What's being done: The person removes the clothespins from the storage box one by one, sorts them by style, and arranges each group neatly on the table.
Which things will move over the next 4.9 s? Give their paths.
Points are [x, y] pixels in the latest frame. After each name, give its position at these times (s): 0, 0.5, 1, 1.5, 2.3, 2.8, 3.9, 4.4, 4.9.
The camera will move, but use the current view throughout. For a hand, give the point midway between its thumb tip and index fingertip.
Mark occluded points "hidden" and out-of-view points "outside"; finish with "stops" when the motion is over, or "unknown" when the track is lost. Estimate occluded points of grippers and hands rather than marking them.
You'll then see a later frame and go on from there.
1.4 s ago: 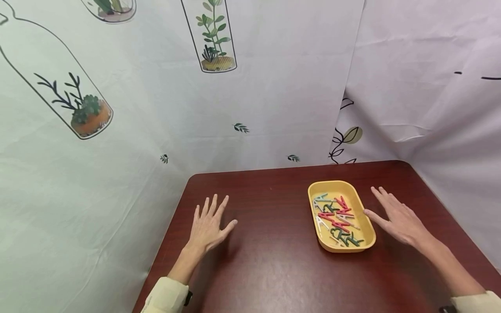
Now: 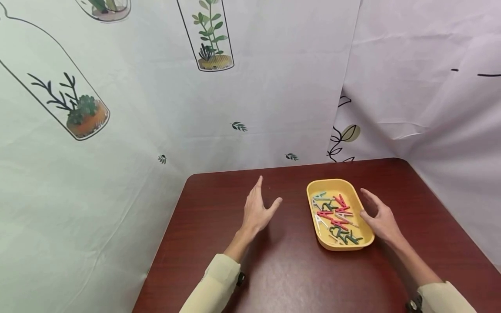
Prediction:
left hand: [268, 188] [284, 187] [304, 189] [325, 196] [345, 208] [353, 221] [353, 230] stops

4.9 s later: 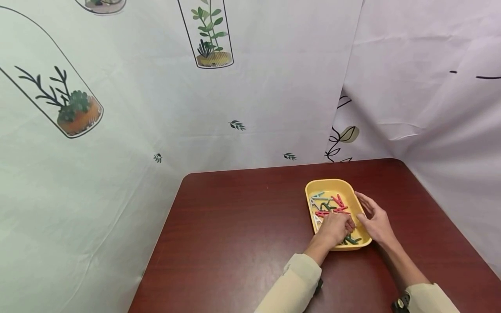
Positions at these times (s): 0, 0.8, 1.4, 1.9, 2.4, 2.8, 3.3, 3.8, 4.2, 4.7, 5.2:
dark green plant clip: [352, 240] [352, 238] [357, 233] [350, 218] [316, 198] [288, 194] [272, 199] [268, 203] stops
left hand: [351, 231] [354, 231] [355, 224] [343, 209] [306, 192] [276, 191] [260, 200] stops

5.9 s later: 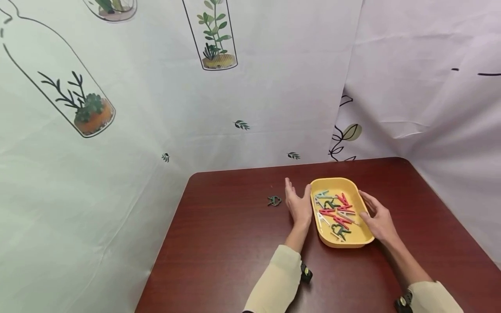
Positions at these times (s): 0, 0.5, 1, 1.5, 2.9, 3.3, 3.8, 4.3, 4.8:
dark green plant clip: [330, 203] [330, 203] [330, 203] [330, 203] [336, 202] [338, 202] [338, 200] stops
left hand: [295, 181] [316, 185] [329, 190] [332, 197] [338, 204] [339, 201] [341, 198] [342, 196] [342, 192]

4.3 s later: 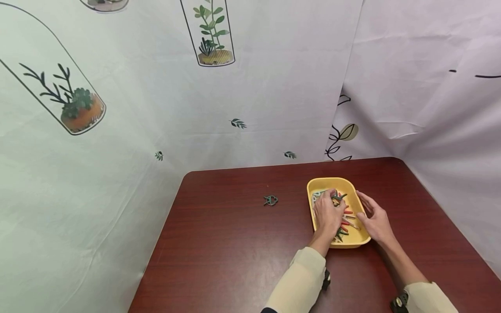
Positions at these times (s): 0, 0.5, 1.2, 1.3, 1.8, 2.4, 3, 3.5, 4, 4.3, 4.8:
dark green plant clip: [337, 198] [337, 197] [337, 196] [338, 196] [338, 195] [343, 192] [343, 190] [317, 189] [286, 198] [277, 205] [273, 214]
left hand: [339, 196] [339, 193] [341, 191] [341, 191] [341, 192] [337, 192] [336, 190] [307, 189] [279, 200] [270, 208] [265, 216]

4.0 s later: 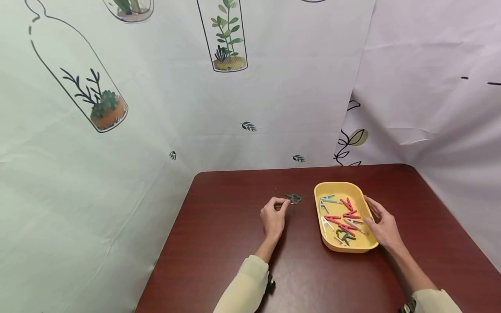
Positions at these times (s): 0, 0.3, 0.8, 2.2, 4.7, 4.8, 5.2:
dark green plant clip: [294, 199] [285, 206] [281, 214] hidden [280, 217] stops
dark green plant clip: [344, 236] [344, 236] [344, 236] [344, 236] hidden [355, 241] [361, 238]
left hand: [287, 202] [278, 208] [273, 217] [284, 192] unknown

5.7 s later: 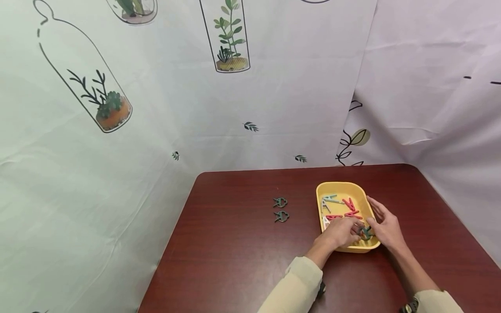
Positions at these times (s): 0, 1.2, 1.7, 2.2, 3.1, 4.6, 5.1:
dark green plant clip: [366, 232] [357, 212] [350, 207] [315, 197] [284, 211] [285, 234] [285, 233]
left hand: [363, 236] [355, 208] [343, 203] [307, 193] [280, 204] [286, 229] [284, 225]

